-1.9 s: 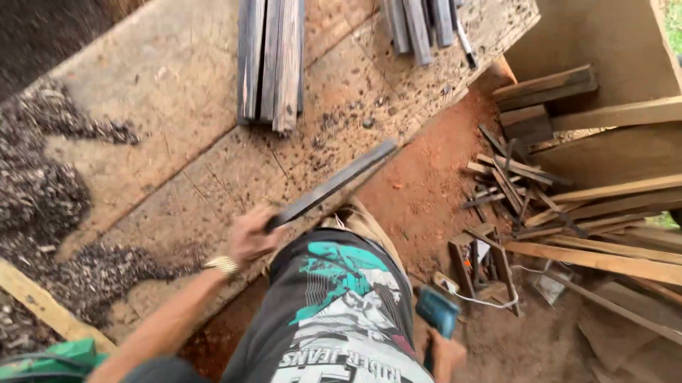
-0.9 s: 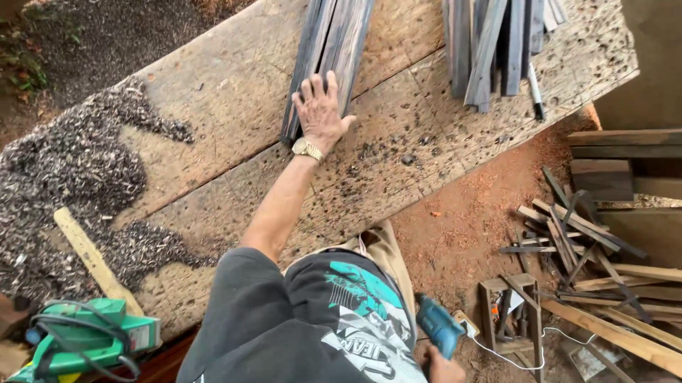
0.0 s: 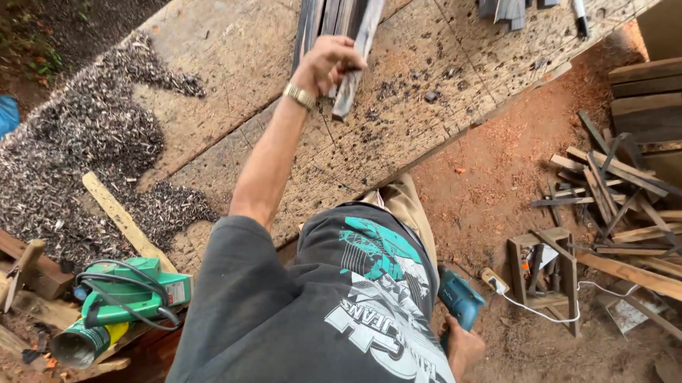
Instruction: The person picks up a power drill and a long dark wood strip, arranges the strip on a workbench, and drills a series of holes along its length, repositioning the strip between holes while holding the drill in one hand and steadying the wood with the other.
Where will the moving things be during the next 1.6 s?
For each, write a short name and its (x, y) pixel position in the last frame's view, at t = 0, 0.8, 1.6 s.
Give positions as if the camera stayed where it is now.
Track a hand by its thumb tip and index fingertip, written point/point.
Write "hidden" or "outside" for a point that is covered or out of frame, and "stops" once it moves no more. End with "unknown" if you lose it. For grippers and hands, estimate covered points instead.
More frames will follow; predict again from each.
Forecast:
teal power drill: (459, 300) (459, 262) (411, 244)
dark wood strip with pale streaks: (363, 38) (322, 168) (331, 172)
left hand: (362, 63)/(355, 55) (311, 159)/(333, 169) (299, 203)/(307, 188)
right hand: (450, 315)/(449, 325) (446, 298)/(455, 298) (407, 286)/(416, 284)

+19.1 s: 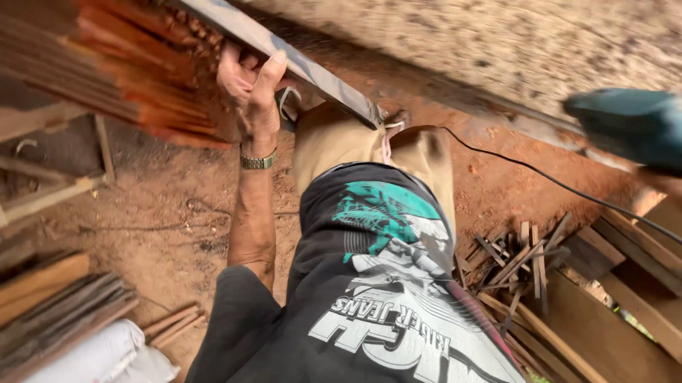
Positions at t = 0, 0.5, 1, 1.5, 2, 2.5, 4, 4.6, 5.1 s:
teal power drill: hidden (535, 185) (494, 205) (483, 224) (457, 240) (463, 221) (420, 216) (442, 207) (438, 205)
dark wood strip with pale streaks: (279, 55) (426, 47) (493, 87) (454, 94) (431, 76) (437, 73) (428, 72) (423, 68) (418, 67)
left hand: (278, 57)/(252, 29) (434, 39)/(443, 18) (422, 89)/(450, 69) (426, 88)/(451, 81) (452, 111)/(474, 104) (463, 119)/(482, 103) (452, 114)/(468, 98) (454, 118)/(466, 98) (451, 120)/(463, 100)

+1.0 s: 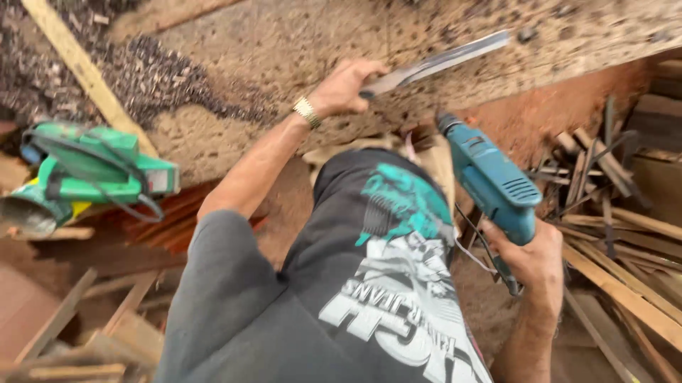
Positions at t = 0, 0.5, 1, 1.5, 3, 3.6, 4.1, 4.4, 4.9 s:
teal power drill: (490, 181) (490, 201) (466, 231) (463, 212) (425, 216) (437, 205) (434, 204) (456, 205) (465, 208)
dark wood strip with pale streaks: (435, 65) (402, 88) (372, 82) (374, 81) (365, 84) (358, 83) (354, 84) (357, 89) (358, 95)
left hand: (368, 101)/(385, 70) (373, 95)/(393, 78) (410, 102)/(429, 85) (424, 106)/(434, 83) (412, 105)/(418, 85) (414, 108)/(416, 86) (414, 112)/(414, 89) (412, 113)/(410, 94) (412, 118)/(411, 97)
right hand: (486, 230)/(498, 233) (479, 249)/(482, 248) (447, 273)/(455, 269) (441, 256)/(455, 258) (410, 271)/(433, 258) (417, 253)/(439, 244) (423, 255)/(446, 242) (434, 249)/(449, 251) (440, 256)/(452, 257)

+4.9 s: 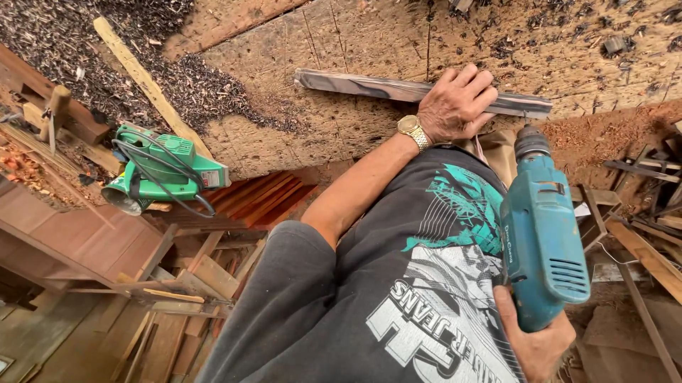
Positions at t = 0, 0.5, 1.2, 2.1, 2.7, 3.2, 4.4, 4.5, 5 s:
teal power drill: (543, 236) (518, 243) (511, 246) (502, 236) (510, 233) (511, 229) (503, 220) stops
dark wood strip with pale streaks: (423, 94) (412, 95) (408, 93) (406, 91) (403, 86) (408, 83) (409, 76) stops
left hand: (489, 120)/(489, 97) (481, 124)/(489, 97) (477, 119)/(483, 96) (474, 119)/(480, 96) (460, 110)/(464, 91) (455, 109)/(463, 91) (458, 100)/(465, 85) stops
right hand: (502, 290)/(517, 289) (486, 288)/(517, 281) (477, 295)/(499, 293) (467, 287)/(487, 284) (471, 279)/(495, 275) (483, 282)/(502, 280) (486, 275)/(515, 264) (487, 274)/(516, 265) (486, 280)/(516, 262)

